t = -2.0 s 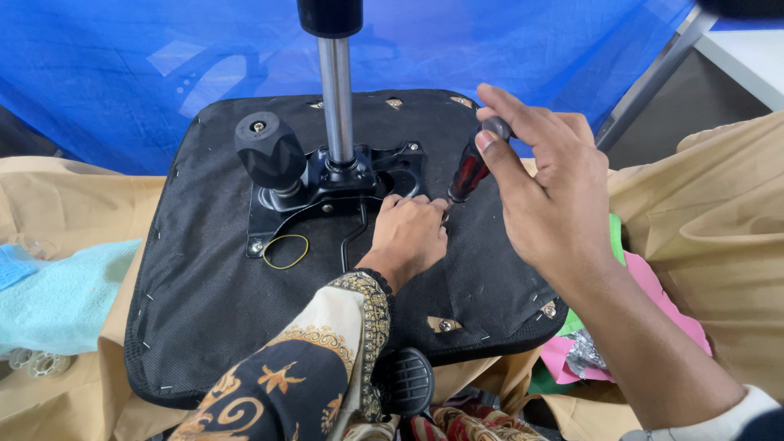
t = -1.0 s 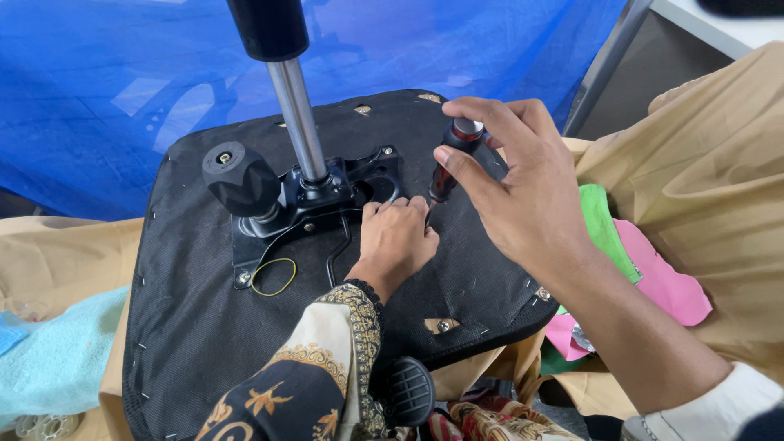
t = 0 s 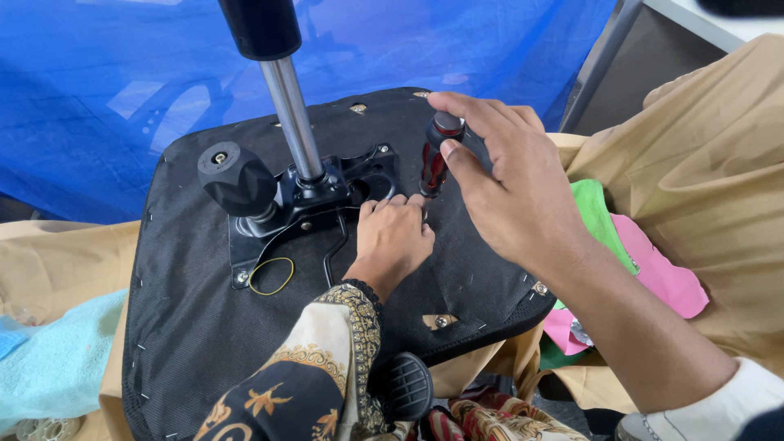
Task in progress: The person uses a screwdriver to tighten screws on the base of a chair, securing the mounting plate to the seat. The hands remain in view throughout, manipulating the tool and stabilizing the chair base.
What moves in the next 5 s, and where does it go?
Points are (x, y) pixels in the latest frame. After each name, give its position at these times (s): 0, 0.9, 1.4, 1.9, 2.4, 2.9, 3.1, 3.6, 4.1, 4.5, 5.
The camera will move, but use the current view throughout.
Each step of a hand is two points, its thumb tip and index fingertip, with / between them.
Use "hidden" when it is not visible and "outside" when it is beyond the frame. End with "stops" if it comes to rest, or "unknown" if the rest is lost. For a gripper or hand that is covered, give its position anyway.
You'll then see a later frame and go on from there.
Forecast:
red and black screwdriver: (435, 164) (448, 165) (452, 167) (453, 206) (434, 171) (416, 176) (426, 168) (411, 181) (417, 180) (428, 171) (428, 172)
left hand: (425, 226)/(419, 207) (422, 228)/(410, 217) (422, 228)/(412, 216) (424, 227)/(417, 218) (423, 221)/(416, 224) (427, 226)/(421, 227) stops
right hand: (446, 147)/(434, 94) (464, 152)/(458, 102) (463, 150)/(458, 106) (423, 171)/(446, 114) (376, 171)/(448, 122) (401, 143)/(411, 110) (427, 132)/(415, 106) (398, 146)/(391, 109) (405, 144)/(404, 106) (438, 134)/(418, 100) (426, 138)/(424, 81)

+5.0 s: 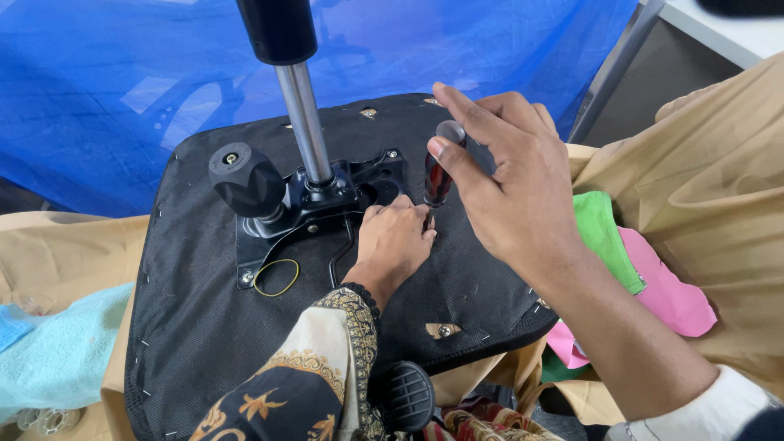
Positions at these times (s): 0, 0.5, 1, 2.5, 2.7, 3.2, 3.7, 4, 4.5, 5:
left hand: (431, 230)/(428, 229) (434, 231)/(428, 227) (430, 231)/(427, 229) (433, 237)/(425, 225) (430, 234)/(428, 218) (432, 237)/(426, 227) (431, 235)/(426, 228) (432, 236)/(427, 230) (465, 216)/(444, 195) (455, 201)/(443, 175)
right hand: (438, 144)/(439, 88) (427, 144)/(439, 105) (439, 143)/(437, 103) (447, 143)/(445, 109) (463, 150)/(450, 118) (465, 138)/(448, 109) (462, 144)/(448, 107) (447, 143)/(446, 108) (456, 138)/(462, 110) (462, 139)/(445, 114)

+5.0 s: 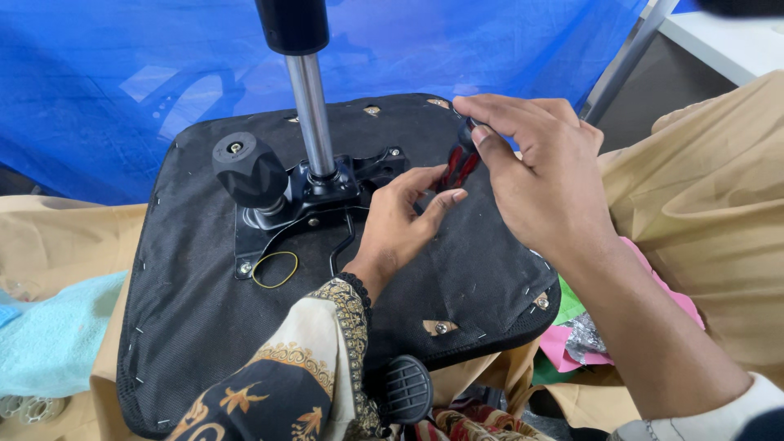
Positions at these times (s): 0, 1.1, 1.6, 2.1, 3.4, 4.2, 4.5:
left hand: (463, 196)/(451, 170) (464, 207)/(445, 181) (433, 261)/(412, 210) (434, 258)/(414, 208) (432, 262)/(410, 216) stops
right hand: (477, 132)/(461, 107) (462, 140)/(466, 95) (463, 145)/(461, 107) (463, 144)/(458, 106) (457, 146)/(460, 87) (470, 139)/(455, 101) (460, 131)/(450, 89)

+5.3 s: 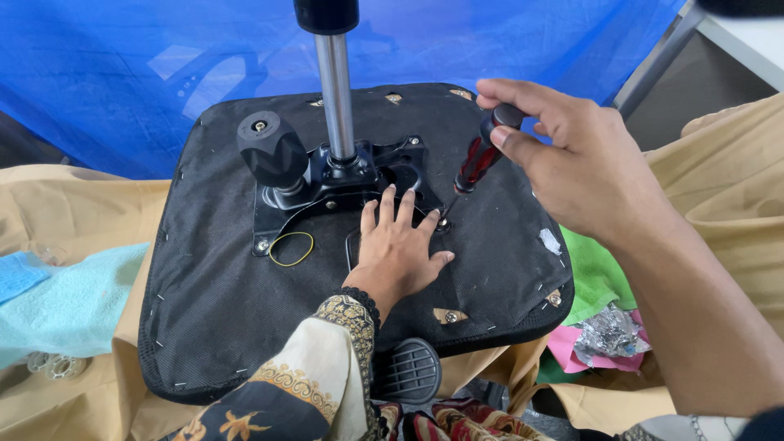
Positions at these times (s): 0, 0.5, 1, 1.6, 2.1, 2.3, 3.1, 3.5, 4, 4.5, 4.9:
red and black screwdriver: (478, 162) (475, 163) (481, 164) (480, 170) (483, 166) (482, 171) (491, 189) (491, 180) (492, 177) (488, 193) (478, 186)
left hand: (449, 255)/(434, 210) (449, 257)/(435, 212) (449, 256)/(431, 209) (450, 256)/(422, 201) (432, 239)/(404, 186) (431, 240)/(404, 187) (431, 240)/(427, 204) (430, 239)/(431, 208) (432, 240)/(436, 212) stops
right hand: (493, 134)/(485, 84) (493, 140)/(486, 84) (492, 133)/(490, 85) (486, 143)/(491, 98) (487, 137)/(485, 101) (475, 146)/(495, 117) (487, 173)/(522, 167) (492, 191)/(494, 164) (519, 188)/(491, 166) (488, 183)/(501, 173) (481, 208)/(460, 169)

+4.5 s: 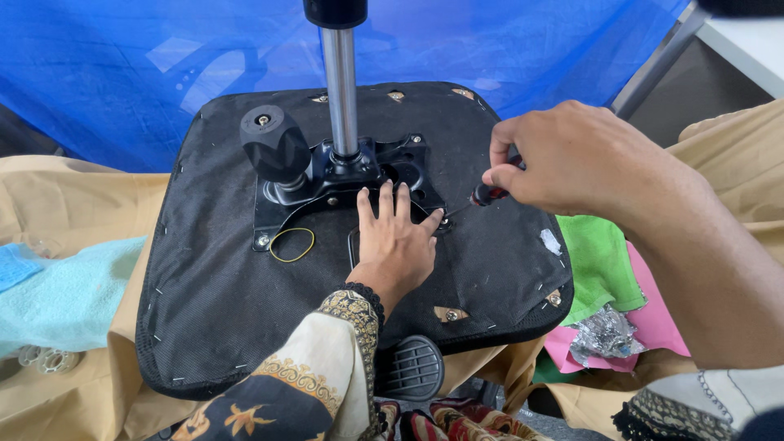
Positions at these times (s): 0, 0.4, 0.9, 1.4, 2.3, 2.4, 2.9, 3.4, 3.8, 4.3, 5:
red and black screwdriver: (491, 191) (483, 183) (493, 188) (498, 181) (505, 188) (504, 188) (489, 165) (490, 170) (500, 177) (510, 182) (507, 183)
right hand: (493, 181)/(505, 172) (486, 206)/(465, 166) (481, 189)/(510, 168) (482, 203)/(468, 140) (503, 156)/(553, 181) (501, 163)/(536, 167) (468, 182)/(514, 130) (484, 175)/(491, 144) (494, 189)/(484, 158) (513, 168)/(532, 163) (498, 187)/(541, 150)

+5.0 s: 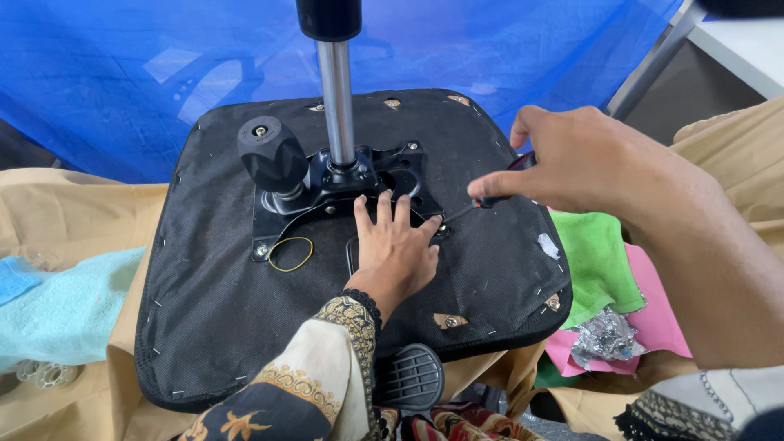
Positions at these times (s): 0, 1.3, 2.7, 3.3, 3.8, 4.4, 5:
red and black screwdriver: (502, 187) (505, 194) (495, 182) (494, 192) (481, 175) (485, 185) (485, 175)
right hand: (493, 191)/(535, 154) (517, 204)/(545, 172) (507, 194)/(500, 165) (491, 170)/(525, 161) (477, 185)/(487, 163) (477, 174)/(509, 153) (483, 195)/(491, 157)

